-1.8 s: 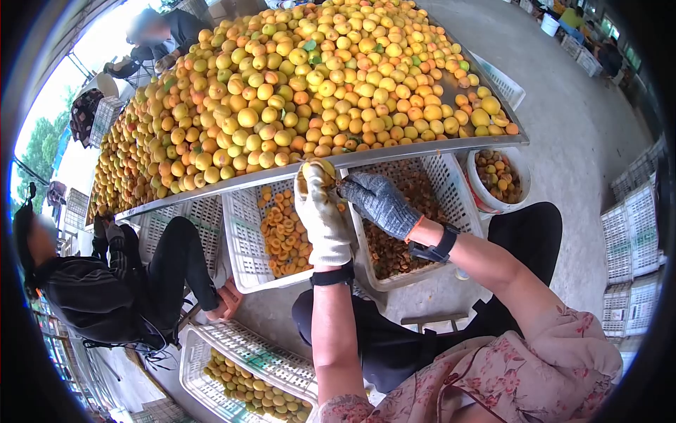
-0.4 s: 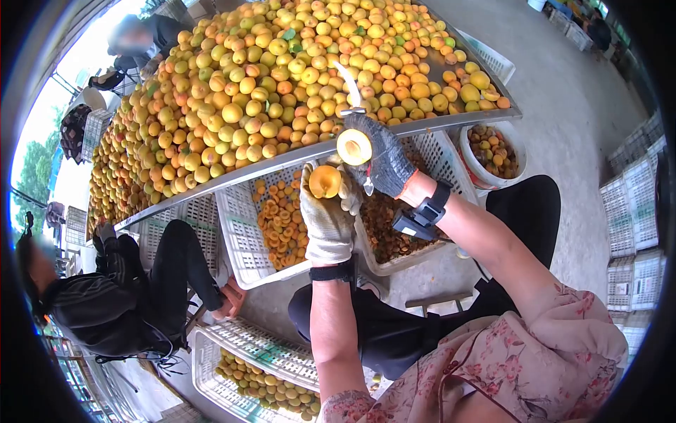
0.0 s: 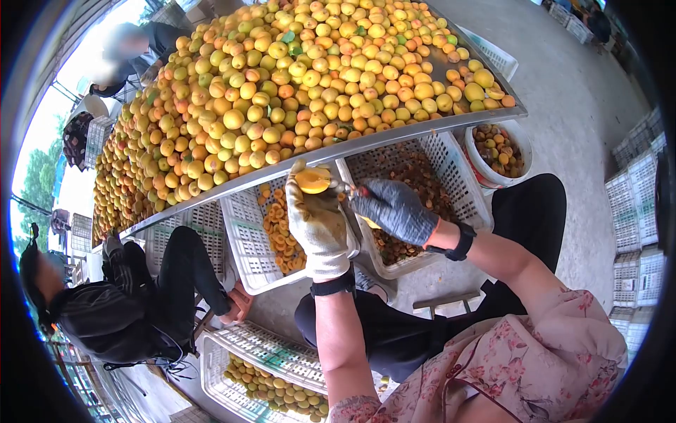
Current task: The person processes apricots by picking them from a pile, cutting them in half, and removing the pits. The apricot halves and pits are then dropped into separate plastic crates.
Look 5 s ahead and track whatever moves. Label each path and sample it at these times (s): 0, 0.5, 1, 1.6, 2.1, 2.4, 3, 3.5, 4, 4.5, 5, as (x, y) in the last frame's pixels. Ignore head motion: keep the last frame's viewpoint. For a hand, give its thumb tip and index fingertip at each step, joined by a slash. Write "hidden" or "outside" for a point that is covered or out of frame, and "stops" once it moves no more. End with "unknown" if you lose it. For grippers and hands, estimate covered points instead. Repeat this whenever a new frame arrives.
curved knife with red handle: (354, 191) (370, 180) (375, 160) (369, 171) (370, 136) (364, 127) (357, 77) (358, 83) (360, 103) (396, 95) (416, 90)
yellow-orange apricot, cut to a half: (370, 220) (378, 205) (385, 192) (375, 177) (367, 165) (350, 170) (341, 181) (329, 181) (339, 180) (365, 171) (377, 164)
orange apricot half: (313, 180) (335, 177) (325, 182) (338, 178) hidden hidden hidden hidden hidden hidden hidden
left hand: (288, 185)/(305, 162) (307, 181)/(323, 162) (298, 186)/(315, 168) (311, 183)/(324, 166) (360, 171)/(351, 156) (351, 167)/(340, 161) (309, 167)/(333, 160) (289, 170)/(318, 158) (300, 167)/(321, 152) (341, 153)/(350, 147) (354, 145)/(367, 145)
right hand: (351, 202)/(362, 202) (374, 191)/(384, 184) (376, 170)/(378, 171) (368, 176)/(377, 178) (368, 146)/(356, 149) (359, 134)/(355, 133) (332, 96)/(327, 99) (331, 96)/(321, 106) (351, 104)/(322, 107) (376, 97)/(369, 93) (398, 94)/(389, 99)

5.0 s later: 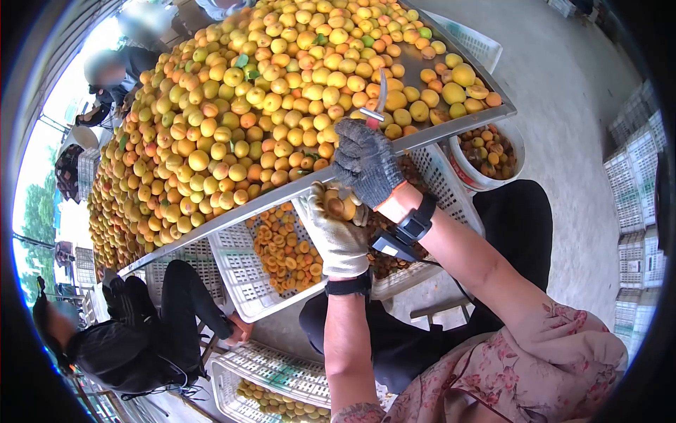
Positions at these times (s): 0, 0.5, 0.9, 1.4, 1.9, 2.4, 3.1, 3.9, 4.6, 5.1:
curved knife with red handle: (374, 115) (384, 112) (376, 95) (321, 196) (284, 182) (140, 94) (192, 140) (283, 200) (307, 234) (311, 220)
yellow-orange apricot, cut to a half: (339, 205) (351, 199) (358, 191) (303, 200) hidden hidden hidden hidden hidden hidden
yellow apricot, cut to a half: hidden hidden hidden hidden hidden hidden (190, 163) (259, 210) (273, 220) (285, 213)
left hand: (311, 187)/(326, 185) (317, 183)/(330, 176) (329, 171)/(341, 168) (279, 190)/(300, 179) (250, 233)/(257, 230) (267, 227)/(253, 217) (241, 227)/(237, 216) (243, 232)/(243, 201) (250, 238)/(260, 202) (260, 227)/(274, 197)
right hand: (354, 123)/(343, 131) (362, 118)/(355, 123) (352, 107)/(343, 114) (322, 207)/(323, 193) (290, 207)/(300, 192) (144, 137)/(154, 116) (197, 171)/(194, 155) (277, 222)/(265, 189) (325, 243)/(320, 228) (322, 228)/(317, 221)

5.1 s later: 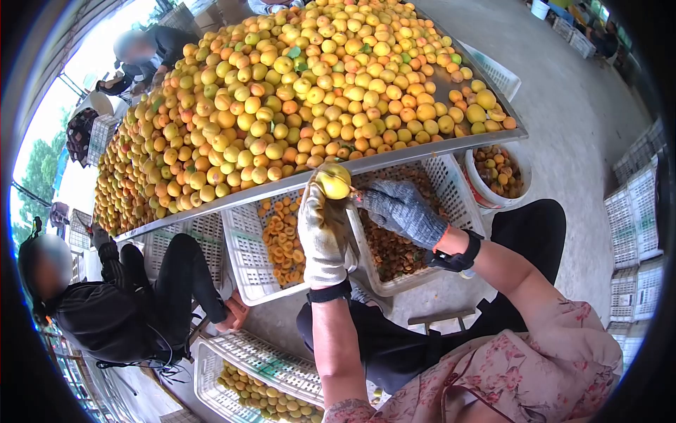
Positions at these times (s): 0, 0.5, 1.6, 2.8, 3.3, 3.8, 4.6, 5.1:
curved knife with red handle: (355, 192) (338, 186) (348, 196) (360, 185) (379, 155) (337, 158) (377, 127) (327, 161)
yellow apricot, cut to a half: (334, 181) (316, 178) (331, 182) (339, 177) hidden hidden (377, 167) (326, 199)
left hand: (310, 189)/(325, 167) (317, 182)/(315, 169) (307, 181)/(332, 168) (311, 176)/(337, 161) (359, 181)/(355, 172) (330, 183)/(340, 175) (318, 190)/(353, 199) (307, 203)/(313, 191)
right hand: (366, 199)/(359, 195) (346, 193)/(338, 196) (357, 206)/(353, 195) (366, 204)/(362, 195) (365, 156)/(367, 163) (337, 168)/(349, 164) (375, 140)/(362, 141) (325, 166)/(319, 167)

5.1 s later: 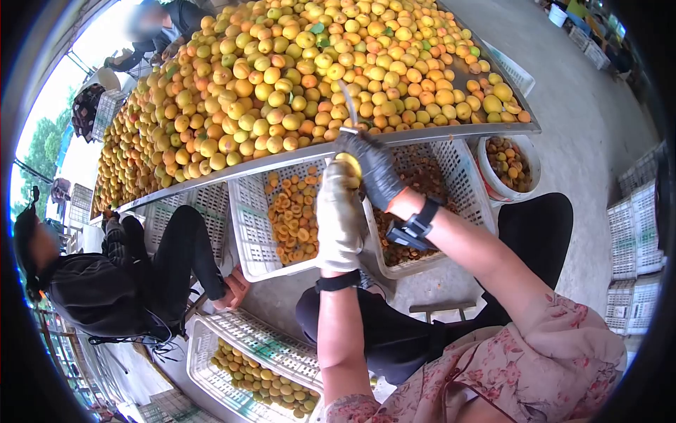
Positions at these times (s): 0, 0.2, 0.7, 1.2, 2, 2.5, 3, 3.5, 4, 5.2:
curved knife with red handle: (352, 129) (352, 125) (401, 87) (401, 98) (319, 124) (343, 98) (292, 208) (440, 104) (422, 82) (398, 136)
yellow apricot, cut to a half: (348, 167) (338, 166) (353, 182) (355, 185) (345, 194) (349, 187) (366, 176) (383, 165) hidden hidden
left hand: (328, 169)/(333, 160) (339, 162)/(337, 156) (325, 164)/(363, 163) (326, 166)/(349, 162) (323, 170)/(338, 169) (323, 168)/(339, 180) (326, 172)/(339, 157) (357, 147)/(379, 146) (357, 165)/(338, 157) (352, 149)/(352, 127)
right hand: (350, 133)/(343, 135) (340, 135)/(344, 135) (375, 95)/(364, 97) (388, 101)/(359, 104) (294, 148)/(292, 145) (316, 121)/(319, 120) (297, 204)/(292, 190) (416, 115)/(413, 119) (420, 93)/(425, 92) (403, 152)/(404, 133)

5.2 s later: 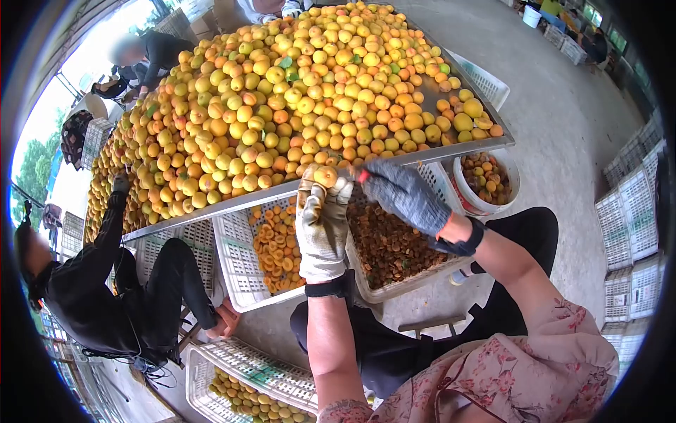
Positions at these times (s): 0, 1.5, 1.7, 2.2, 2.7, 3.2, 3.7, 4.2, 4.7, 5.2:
curved knife with red handle: (357, 174) (353, 193) (347, 192) (344, 195) (344, 194) (340, 188) (375, 190) (367, 166) (357, 142) (367, 139)
small orange apricot, cut to a half: (325, 177) (332, 181) (328, 180) (329, 187) (326, 183) (323, 181) (320, 183) (338, 179) (356, 176) (368, 172)
left hand: (315, 190)/(316, 167) (330, 186)/(328, 175) (316, 192)/(325, 176) (317, 185)/(331, 176) (305, 180)/(324, 167) (311, 175)/(325, 180) (307, 184)/(317, 178) (354, 185)/(350, 178) (321, 188)/(343, 188) (279, 211)/(270, 208)
right hand: (362, 191)/(364, 170) (362, 200)/(356, 202) (354, 201)/(352, 198) (350, 200)/(348, 198) (351, 200)/(345, 198) (346, 195)/(342, 196) (374, 202)/(368, 194) (353, 169)/(354, 177) (352, 152)/(348, 151) (370, 147)/(354, 161)

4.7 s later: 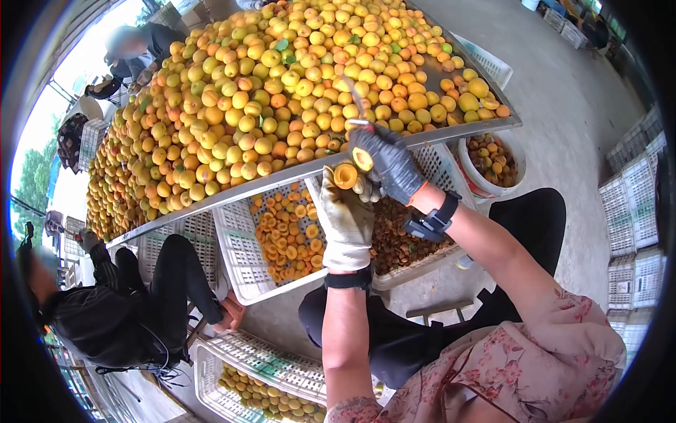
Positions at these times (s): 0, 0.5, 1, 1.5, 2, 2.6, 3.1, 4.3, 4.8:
curved knife with red handle: (362, 123) (373, 118) (361, 146) (420, 104) (423, 112) (407, 119) (375, 132) (412, 90) (419, 73)
small orange apricot, cut to a half: (362, 159) (375, 154) (348, 179) (365, 189) (377, 186) (375, 191) (357, 183) hidden hidden
large yellow apricot: (417, 102) (417, 102) (417, 102) (417, 102) (417, 102) (417, 102) (417, 102) hidden (405, 93)
left hand: (324, 173)/(349, 172) (281, 199)/(271, 196) (353, 176)/(346, 171) (344, 173)/(368, 178) (353, 168)/(375, 178) (351, 173)/(371, 186) (333, 168)/(354, 165) (326, 188)/(306, 183) (332, 172)/(351, 161)
right hand: (357, 133)/(352, 132) (377, 127)/(359, 143) (354, 154)/(347, 156) (404, 109)/(402, 124) (403, 112)/(400, 124) (399, 115)/(396, 122) (369, 151)/(362, 147) (413, 100)/(423, 100) (415, 98)/(408, 88)

